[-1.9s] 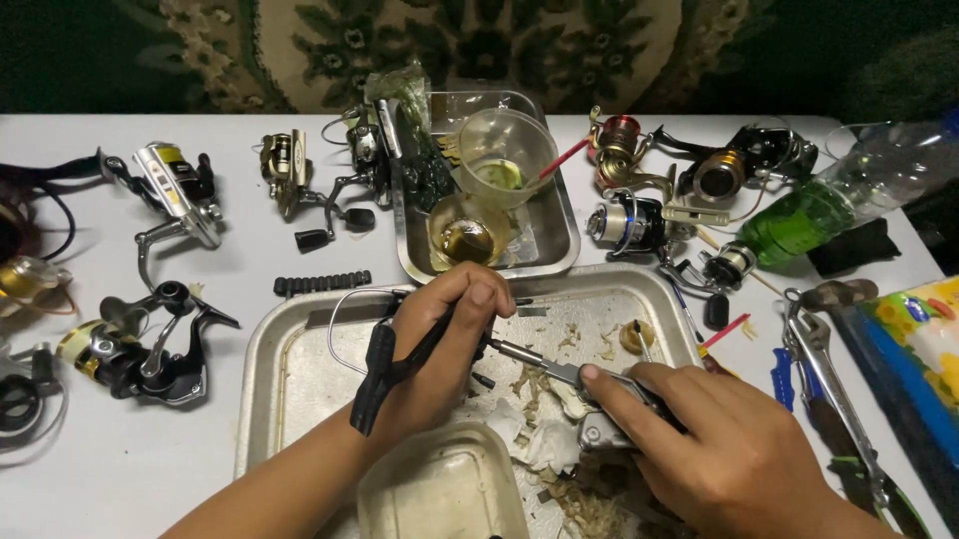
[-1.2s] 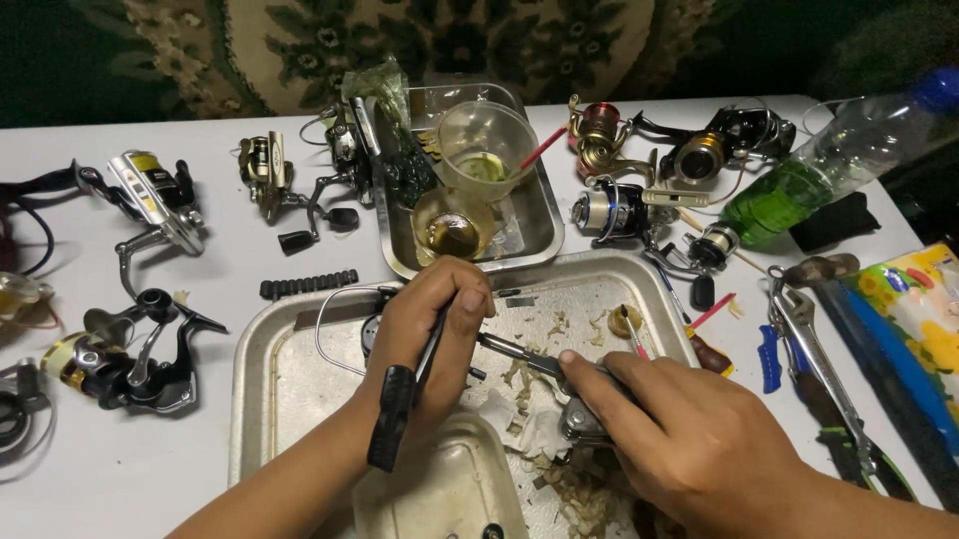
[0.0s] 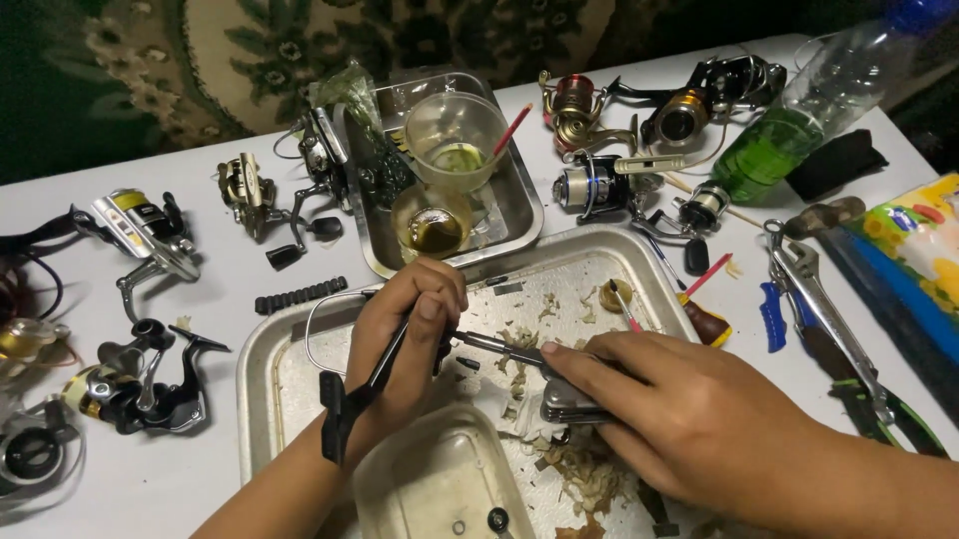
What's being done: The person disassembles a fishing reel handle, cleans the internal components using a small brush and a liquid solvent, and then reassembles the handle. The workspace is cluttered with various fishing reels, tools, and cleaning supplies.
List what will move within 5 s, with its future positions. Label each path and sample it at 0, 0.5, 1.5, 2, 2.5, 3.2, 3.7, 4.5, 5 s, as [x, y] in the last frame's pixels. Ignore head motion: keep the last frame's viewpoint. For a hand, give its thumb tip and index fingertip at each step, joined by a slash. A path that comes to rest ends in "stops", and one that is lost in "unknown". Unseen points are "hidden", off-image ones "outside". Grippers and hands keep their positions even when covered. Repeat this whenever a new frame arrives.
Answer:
silver multitool with screwdriver bit: [577, 380] [586, 382] [571, 385] [566, 384] [596, 370] [587, 369] [575, 372] [567, 372] [590, 356]
left hand: [428, 294]/[453, 322] [406, 256]/[432, 287] [430, 263]/[456, 301] [427, 280]/[450, 311] [428, 290]/[445, 317] [420, 255]/[437, 290] [422, 260]/[443, 293] [431, 274]/[450, 302] [434, 279]/[456, 307]
right hand: [604, 420]/[552, 352] [611, 425]/[566, 358] [605, 377]/[538, 369] [597, 384]/[535, 363] [568, 379]/[553, 379] [607, 416]/[553, 348] [592, 386]/[539, 354] [607, 388]/[521, 343] [567, 385]/[531, 329]

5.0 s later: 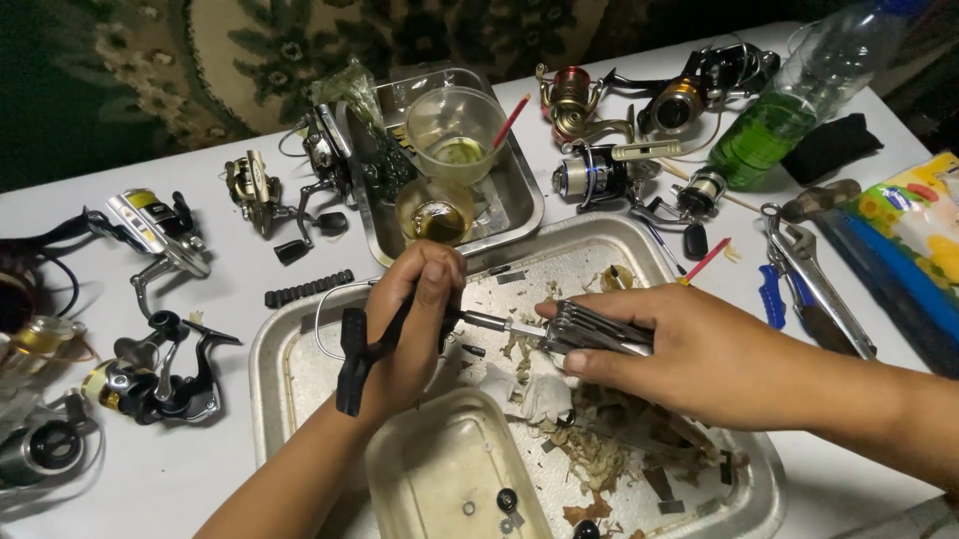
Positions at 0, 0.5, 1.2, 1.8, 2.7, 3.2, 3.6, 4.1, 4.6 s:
black fishing reel body: [430, 311] [429, 305] [431, 308] [426, 314] [402, 286] [393, 274] [444, 284] [566, 339] [610, 344]
silver multitool with screwdriver bit: [590, 335] [588, 341] [567, 346] [567, 353] [798, 336] [788, 379] [787, 380] [804, 397] [804, 397]
left hand: [438, 261]/[459, 290] [423, 242]/[441, 275] [425, 244]/[443, 278] [420, 262]/[446, 287] [400, 229]/[415, 250] [433, 251]/[420, 232] [488, 262]/[497, 216] [598, 371]/[603, 250] [413, 448]/[425, 432]
right hand: [569, 362]/[533, 312] [600, 395]/[556, 329] [593, 344]/[524, 343] [590, 383]/[523, 328] [762, 382]/[740, 279] [774, 408]/[784, 345] [769, 401]/[777, 347] [573, 364]/[546, 329] [666, 286]/[664, 268]

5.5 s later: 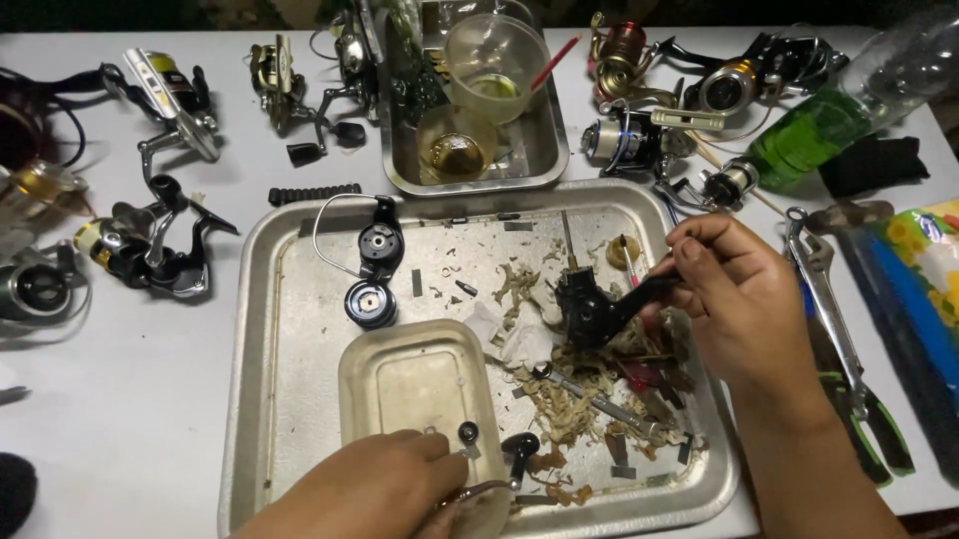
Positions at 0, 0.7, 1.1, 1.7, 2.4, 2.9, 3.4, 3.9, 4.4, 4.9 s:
black fishing reel body: [592, 311] [586, 300] [578, 302] [628, 290] [638, 275] [630, 265] [632, 259] [588, 281] [587, 287] [601, 294]
silver reel crank handle with black knob: [498, 482] [440, 288] [455, 311] [425, 315] [420, 326] [386, 243] [411, 255] [464, 307] [470, 304] [480, 295]
left hand: [462, 511]/[442, 506] [519, 311]/[518, 290] [538, 330]/[535, 307] [507, 324]/[506, 308] [491, 347]/[484, 341] [436, 255]/[433, 241] [462, 268]/[465, 249] [516, 324]/[513, 297] [526, 323]/[522, 295] [530, 310]/[536, 295]
right hand: [680, 246]/[668, 249] [683, 261]/[667, 263] [674, 271]/[663, 268] [703, 273]/[694, 264] [565, 327]/[557, 315] [597, 336]/[584, 305] [760, 255]/[724, 239] [720, 297]/[706, 288] [700, 339]/[679, 329] [672, 396]/[642, 388]

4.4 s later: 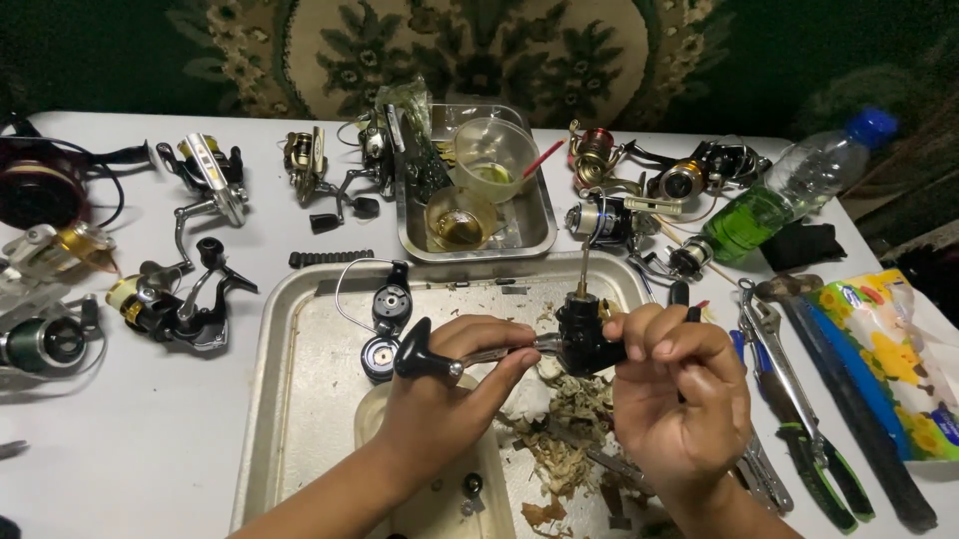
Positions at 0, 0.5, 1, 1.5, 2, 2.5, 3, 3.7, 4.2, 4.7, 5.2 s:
black fishing reel body: [586, 335] [599, 340] [600, 344] [606, 335] [602, 335] [585, 353] [593, 346] [601, 353] [638, 358] [645, 360] [649, 372]
silver reel crank handle with black knob: [477, 356] [479, 354] [502, 391] [534, 358] [525, 359] [546, 359] [530, 362] [531, 346] [571, 357] [566, 353] [561, 367]
left hand: [538, 365]/[533, 342] [540, 354]/[542, 343] [560, 374]/[565, 358] [578, 361]/[588, 317] [552, 379]/[561, 330] [568, 372]/[585, 338] [564, 381]/[533, 292] [506, 309]/[483, 305] [526, 339]/[521, 328] [497, 340]/[515, 336] [488, 367]/[510, 355]
right hand: [680, 377]/[663, 368] [661, 425]/[637, 418] [674, 418]/[652, 409] [676, 366]/[673, 328] [694, 347]/[697, 302] [669, 364]/[657, 336] [691, 346]/[681, 332] [713, 365]/[700, 350] [736, 390]/[733, 374] [751, 395]/[745, 380] [753, 412]/[755, 396]

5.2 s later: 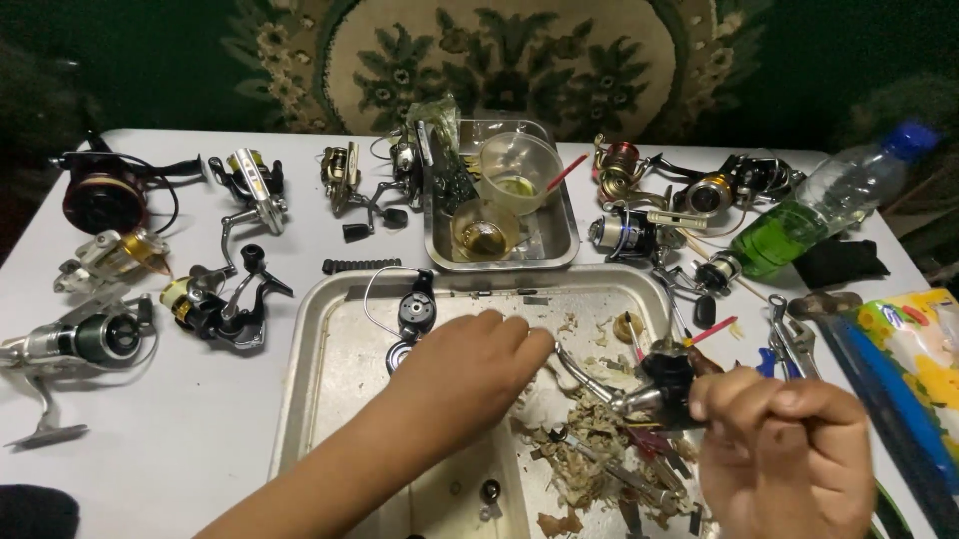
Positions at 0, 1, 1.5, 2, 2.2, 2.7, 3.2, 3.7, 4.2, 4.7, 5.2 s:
black fishing reel body: [670, 383] [656, 374] [635, 383] [620, 380] [628, 377] [632, 406] [614, 417] [573, 380] [501, 344] [426, 296] [377, 323]
silver reel crank handle with black knob: [581, 376] [593, 412] [548, 384] [526, 405] [503, 398] [434, 477] [446, 514] [439, 474] stops
left hand: [510, 374]/[532, 363] [572, 457]/[550, 446] [515, 389]/[532, 357] [515, 440]/[519, 413] [479, 435]/[501, 417] [427, 432]/[445, 426] [443, 456]/[431, 463] [514, 420]/[523, 362] [502, 358]/[512, 311] [424, 302]/[439, 273] [373, 326]/[384, 300]
right hand: [777, 428]/[780, 411] [747, 408]/[755, 396] [705, 419]/[716, 414] [704, 418]/[722, 411] [716, 406]/[736, 402] [719, 415]/[729, 402] [706, 437]/[704, 418] [634, 433]/[625, 428] [501, 443]/[514, 400] [522, 423]/[518, 401] [478, 423]/[482, 427]

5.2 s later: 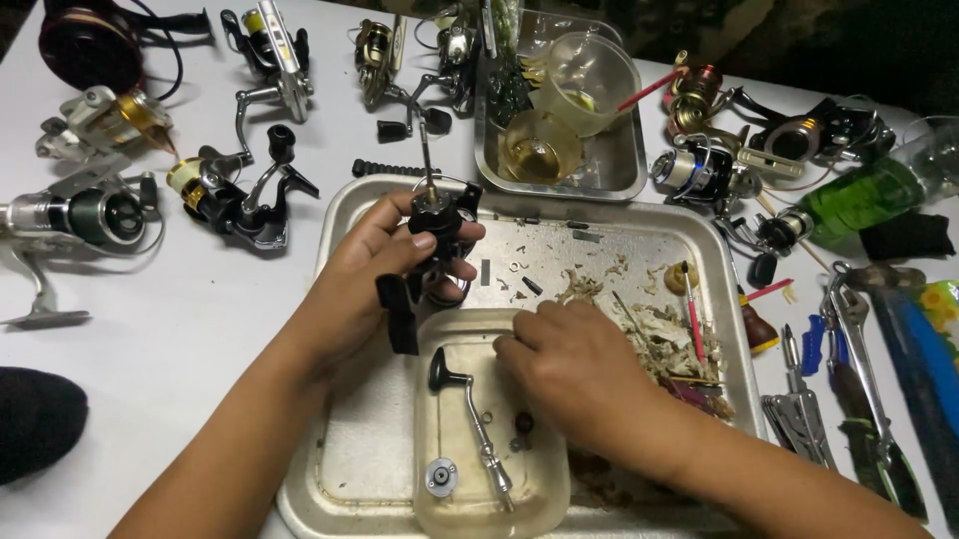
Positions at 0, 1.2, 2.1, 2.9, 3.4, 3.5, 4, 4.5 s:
black fishing reel body: [435, 237] [447, 260] [556, 258] [562, 267] [547, 268] [543, 267] [556, 239] [528, 242]
left hand: [433, 238]/[443, 211] [445, 262]/[469, 226] [556, 248]/[567, 225] [573, 223]/[577, 249] [507, 150]/[589, 251] [510, 161]/[579, 246] [547, 201]/[560, 221] [512, 209]/[527, 211]
right hand: [522, 357]/[526, 361] [525, 372]/[528, 371] [673, 276]/[682, 275] [627, 272]/[607, 265] [626, 272]/[611, 260] [627, 271]/[612, 258] [639, 272]/[624, 257] [650, 268]/[640, 241]

